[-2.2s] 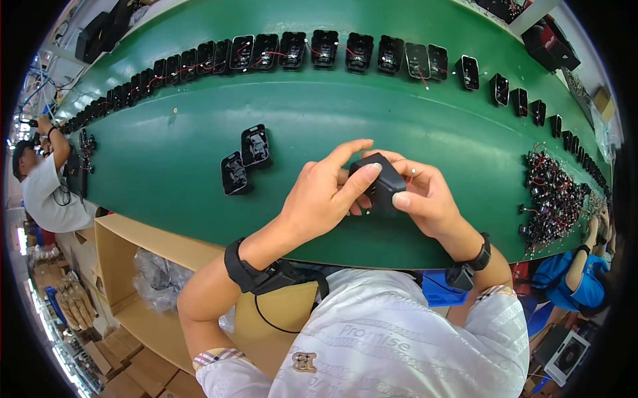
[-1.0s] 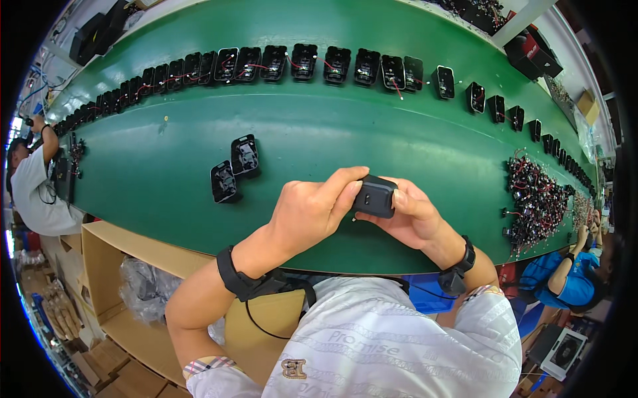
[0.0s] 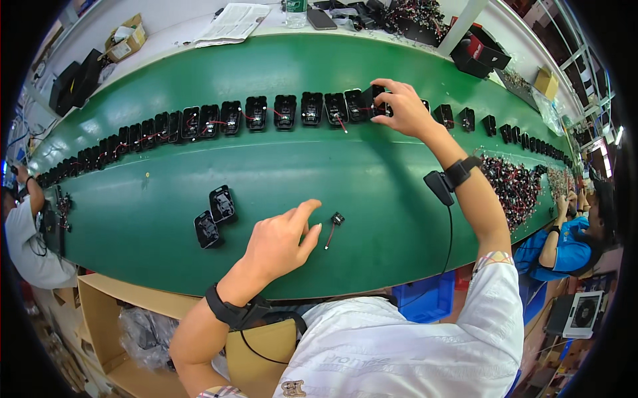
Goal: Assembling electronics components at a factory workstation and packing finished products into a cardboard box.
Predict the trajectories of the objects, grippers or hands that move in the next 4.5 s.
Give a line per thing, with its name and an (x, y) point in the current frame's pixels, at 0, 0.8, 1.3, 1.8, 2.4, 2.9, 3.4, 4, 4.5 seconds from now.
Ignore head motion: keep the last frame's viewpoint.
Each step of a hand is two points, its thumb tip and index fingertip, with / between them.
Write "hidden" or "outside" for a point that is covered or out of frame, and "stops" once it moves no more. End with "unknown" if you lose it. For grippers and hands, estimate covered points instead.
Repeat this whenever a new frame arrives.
black plastic housing: (221, 203) (221, 203) (239, 211) (265, 203) (333, 221) (339, 225) (338, 220) (345, 223) (353, 217)
small circuit board with red wire: (337, 219) (337, 219) (337, 209) (343, 199) (350, 211) (352, 222) (350, 241) (348, 241) (370, 226)
left hand: (314, 228)/(317, 205) (304, 222)/(302, 204) (249, 223)/(223, 180) (264, 218)/(256, 199) (344, 260)/(335, 194) (342, 262)/(340, 199) (304, 187)/(350, 227) (323, 196)/(352, 248) (347, 211)/(363, 230)
right hand: (378, 121)/(382, 108) (380, 142)/(380, 121) (345, 216)/(337, 206) (351, 205)/(347, 199) (356, 216)/(356, 210) (358, 226)/(359, 219) (355, 245)/(355, 235) (352, 241)/(355, 233) (365, 238)/(360, 224)

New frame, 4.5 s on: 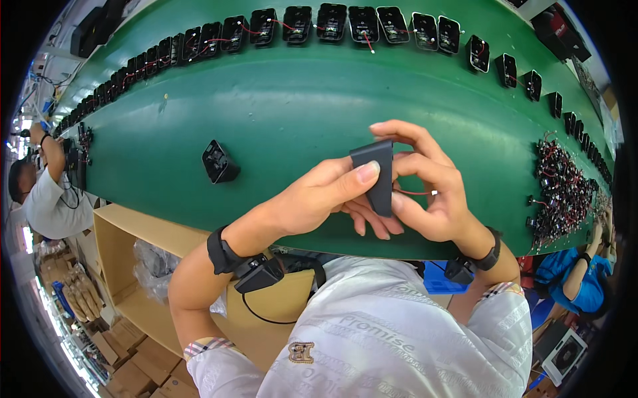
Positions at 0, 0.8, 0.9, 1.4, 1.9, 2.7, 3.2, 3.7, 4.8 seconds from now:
black plastic housing: (376, 175) (393, 161) (392, 141) (496, 66) (489, 63) hidden hidden hidden hidden
black plastic housing: (219, 162) (219, 162) (219, 162) (225, 162) (271, 154) (308, 139) (302, 150) stops
black plastic housing: hidden hidden hidden hidden hidden hidden (192, 297) (194, 281) (202, 241)
left hand: (372, 160)/(392, 187) (369, 178)/(348, 181) (341, 167)/(325, 158) (237, 182)/(227, 132) (279, 172)/(278, 121) (298, 156)/(302, 106) (181, 280)/(175, 282) (207, 279)/(193, 273) (216, 239)/(210, 226)
right hand: (392, 200)/(389, 181) (426, 179)/(387, 156) (417, 178)/(405, 145) (491, 86)/(500, 75) (488, 81)/(491, 67) (368, 157)/(353, 133) (379, 147)/(368, 132) (389, 150)/(378, 137) (390, 144)/(386, 134)

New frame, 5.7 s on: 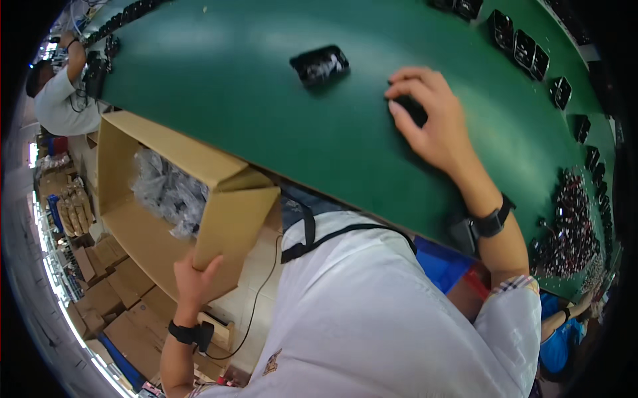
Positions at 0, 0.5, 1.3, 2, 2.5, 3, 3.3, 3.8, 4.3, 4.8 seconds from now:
large open cardboard box: (179, 199) (176, 212) (203, 199) (211, 203) (195, 227) (191, 194) (190, 173) (186, 196) stops
left hand: (222, 261)/(209, 253) (227, 272)/(215, 271) (249, 258)/(236, 256) (223, 264)/(209, 249) (284, 224)/(271, 206) (218, 216)/(209, 212) (220, 232)/(220, 228) (289, 209)/(288, 203) (310, 178)/(307, 158) (309, 164)/(310, 148)
right hand: (399, 109)/(399, 98) (394, 141)/(393, 126) (424, 119)/(422, 108) (428, 116)/(438, 103) (398, 248)/(390, 246) (419, 189)/(422, 187) (432, 161)/(435, 154) (427, 174)/(438, 164) (454, 184)/(460, 180) (323, 123)/(325, 117)

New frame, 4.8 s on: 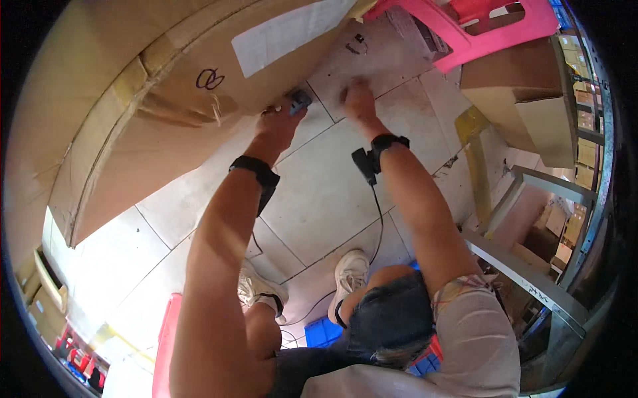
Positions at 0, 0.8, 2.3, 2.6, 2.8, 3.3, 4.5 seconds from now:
black plastic housing: (297, 100) (284, 155) (184, 395) outside outside outside hidden
bunch of small wired components: (346, 94) (342, 63) hidden hidden hidden (441, 296) hidden
left hand: (288, 127)/(307, 106) (289, 169)/(291, 160) outside/(180, 395) outside outside outside unknown
right hand: (345, 89)/(350, 84) (348, 67)/(347, 64) (418, 262)/(415, 250) (411, 262)/(405, 251) (410, 275)/(403, 266) (429, 298)/(422, 286) unknown

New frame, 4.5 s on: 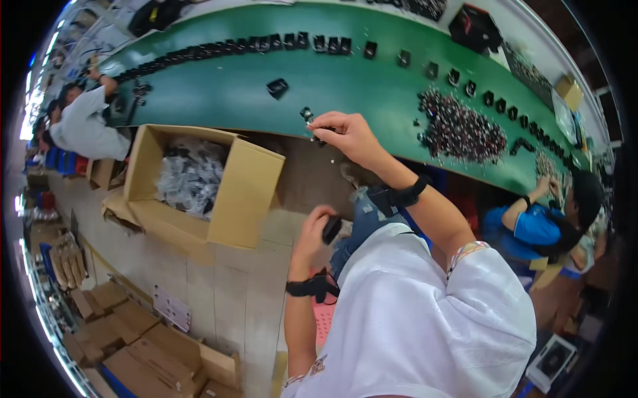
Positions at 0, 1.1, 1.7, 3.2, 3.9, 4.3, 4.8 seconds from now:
black plastic housing: (332, 229) (327, 126) (308, 118) hidden (286, 116) stops
bunch of small wired components: (310, 121) (311, 63) (315, 85) stops
bunch of clear plastic bags: (189, 181) (189, 181) (189, 181) (228, 206) (207, 211) (214, 200) (220, 213)
left hand: (326, 219)/(333, 211) (338, 119)/(336, 124) (307, 116)/(303, 111) (237, 210)/(240, 211) (221, 202)/(225, 202) (218, 193)/(228, 193) (230, 204)/(222, 211)
right hand: (318, 132)/(311, 129) (318, 79)/(315, 77) (329, 100)/(326, 92) (230, 160)/(231, 157) (225, 179)/(215, 169) (236, 198)/(237, 198) (215, 167)/(206, 159)

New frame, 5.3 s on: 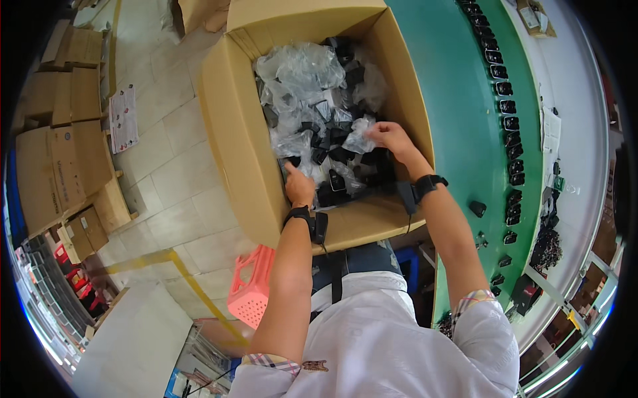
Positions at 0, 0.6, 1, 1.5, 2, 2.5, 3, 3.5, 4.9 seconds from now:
bunch of clear plastic bags: (307, 176) (315, 175) (321, 198) (328, 192) (312, 205) (303, 223) (276, 224) (274, 229) (334, 169)
left hand: (310, 177)/(288, 164) (315, 178)/(307, 167) (325, 173)/(323, 173) (329, 164)/(333, 170) (314, 192)/(315, 191) (317, 216)/(316, 211) (293, 217)/(293, 211) (284, 224)/(285, 218) (341, 164)/(336, 154)
right hand: (366, 136)/(368, 137) (329, 144)/(335, 136) (333, 186)/(330, 185) (329, 178)/(325, 177) (303, 146)/(298, 131) (302, 125)/(299, 117) (283, 109)/(267, 91) (311, 73)/(309, 62) (328, 186)/(331, 172)

